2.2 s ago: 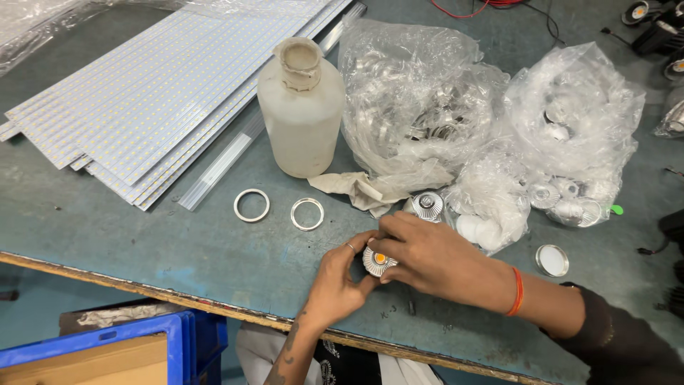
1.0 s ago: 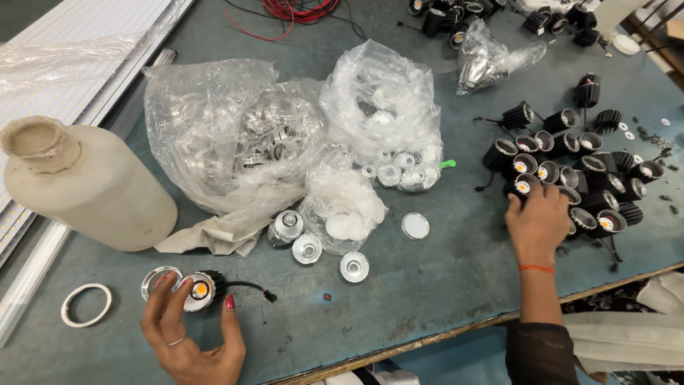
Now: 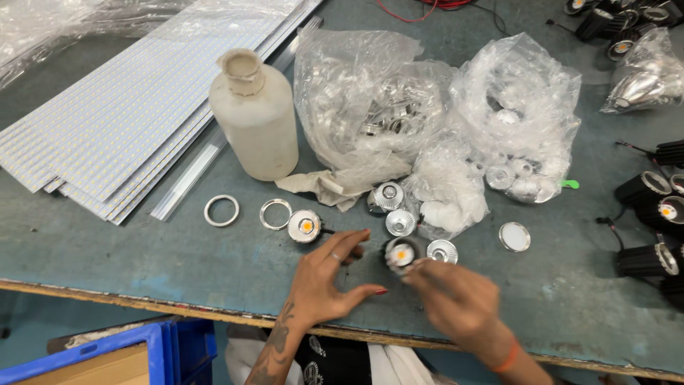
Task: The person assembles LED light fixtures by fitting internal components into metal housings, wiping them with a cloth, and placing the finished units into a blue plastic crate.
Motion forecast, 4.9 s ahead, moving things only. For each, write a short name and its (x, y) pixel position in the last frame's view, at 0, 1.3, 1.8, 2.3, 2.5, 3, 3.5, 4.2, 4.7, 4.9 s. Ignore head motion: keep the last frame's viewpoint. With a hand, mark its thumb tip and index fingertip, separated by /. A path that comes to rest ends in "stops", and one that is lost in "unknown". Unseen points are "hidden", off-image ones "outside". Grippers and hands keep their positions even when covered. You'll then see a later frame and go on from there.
black LED housing without reflector: (401, 255) (373, 270) (378, 274) (384, 274) stops
white wiping cloth: (331, 186) (331, 186) (351, 179) (370, 189) (363, 177) (338, 166) (384, 250) (373, 245) (384, 208) (415, 196)
left hand: (379, 291)/(367, 235) (371, 289)/(370, 249) (369, 273)/(360, 243) (360, 203)/(364, 187) (340, 181)/(358, 179) (258, 160)/(283, 151) (306, 174)/(335, 168) (308, 171)/(324, 176) (338, 179)/(313, 147) (398, 215)/(395, 190)
right hand: (420, 278)/(415, 269) (431, 209)/(433, 198) (364, 158)/(367, 158) (391, 154)/(385, 164) (387, 166)/(386, 139) (411, 177)/(404, 152) (404, 209)/(393, 155) (395, 243)/(381, 229) (404, 214)/(386, 195) (406, 188)/(400, 160)

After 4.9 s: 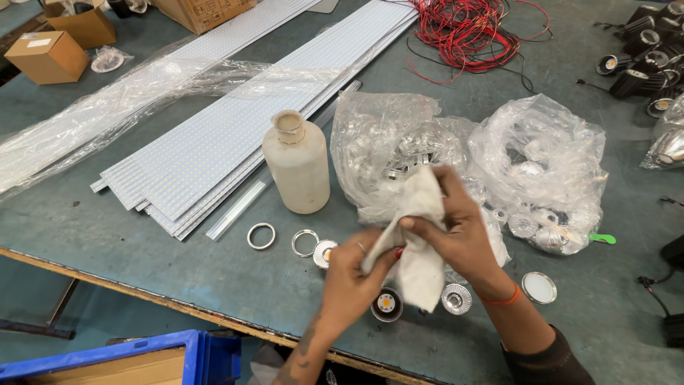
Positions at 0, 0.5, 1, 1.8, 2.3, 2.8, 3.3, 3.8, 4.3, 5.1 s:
white wiping cloth: (415, 237) (417, 265) (437, 240) (401, 311) (401, 306) (402, 293) (403, 310) (439, 305) (402, 274) (390, 306)
left hand: (396, 253)/(394, 231) (397, 270)/(402, 284) (382, 288)/(372, 263) (382, 323)/(386, 283) (383, 322)/(385, 282) (387, 323)/(387, 282) stops
right hand: (402, 230)/(400, 206) (411, 221)/(401, 218) (419, 231)/(414, 233) (436, 327)/(414, 316) (437, 322)/(413, 315) (436, 310)/(409, 299) (440, 332)/(412, 315) (438, 299)/(426, 291) (420, 286)/(404, 272) (420, 320)/(417, 309)

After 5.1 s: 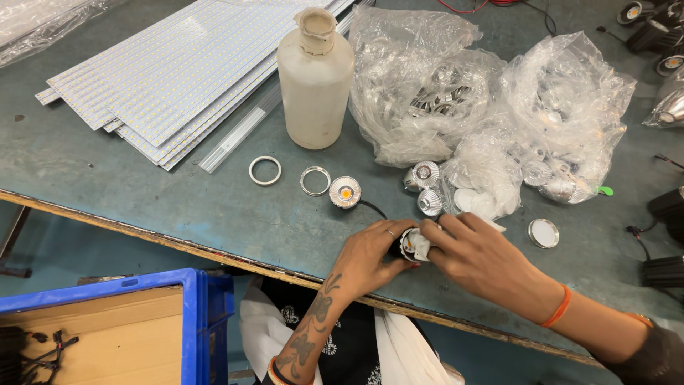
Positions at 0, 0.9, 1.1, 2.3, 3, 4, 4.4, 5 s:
white wiping cloth: (421, 245) (435, 256) (456, 262) (402, 44) (338, 6) (459, 54) (323, 6) (414, 75)
translucent plastic bottle: (315, 81) (315, 81) (315, 81) (315, 81) (315, 84) (388, 62) (308, 75) (310, 71)
left hand: (412, 264)/(413, 221) (406, 267)/(418, 226) (407, 266)/(418, 226) (416, 271)/(415, 230) stops
right hand: (448, 260)/(446, 250) (455, 272)/(440, 267) (451, 253)/(432, 252) (409, 67)/(398, 44) (298, 88)/(332, 11) (423, 38)/(454, 36) (297, 78)/(324, 11) (421, 53)/(397, 61)

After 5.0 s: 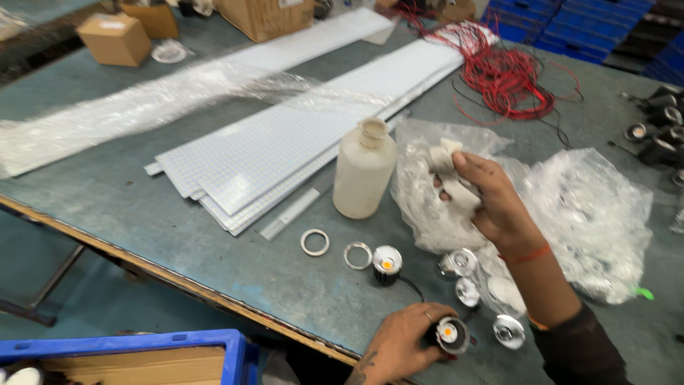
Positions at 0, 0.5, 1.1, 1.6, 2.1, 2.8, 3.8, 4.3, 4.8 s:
white wiping cloth: (451, 174) (469, 330) (469, 330) (470, 329) (466, 333) (475, 340) (417, 264) stops
right hand: (457, 159)/(437, 163) (468, 347)/(473, 338) (451, 358)/(458, 331) (466, 351)/(472, 332) (488, 355)/(478, 340) (484, 351)/(468, 338) (439, 279)/(427, 264) (522, 331)/(526, 310) (508, 343)/(504, 300)

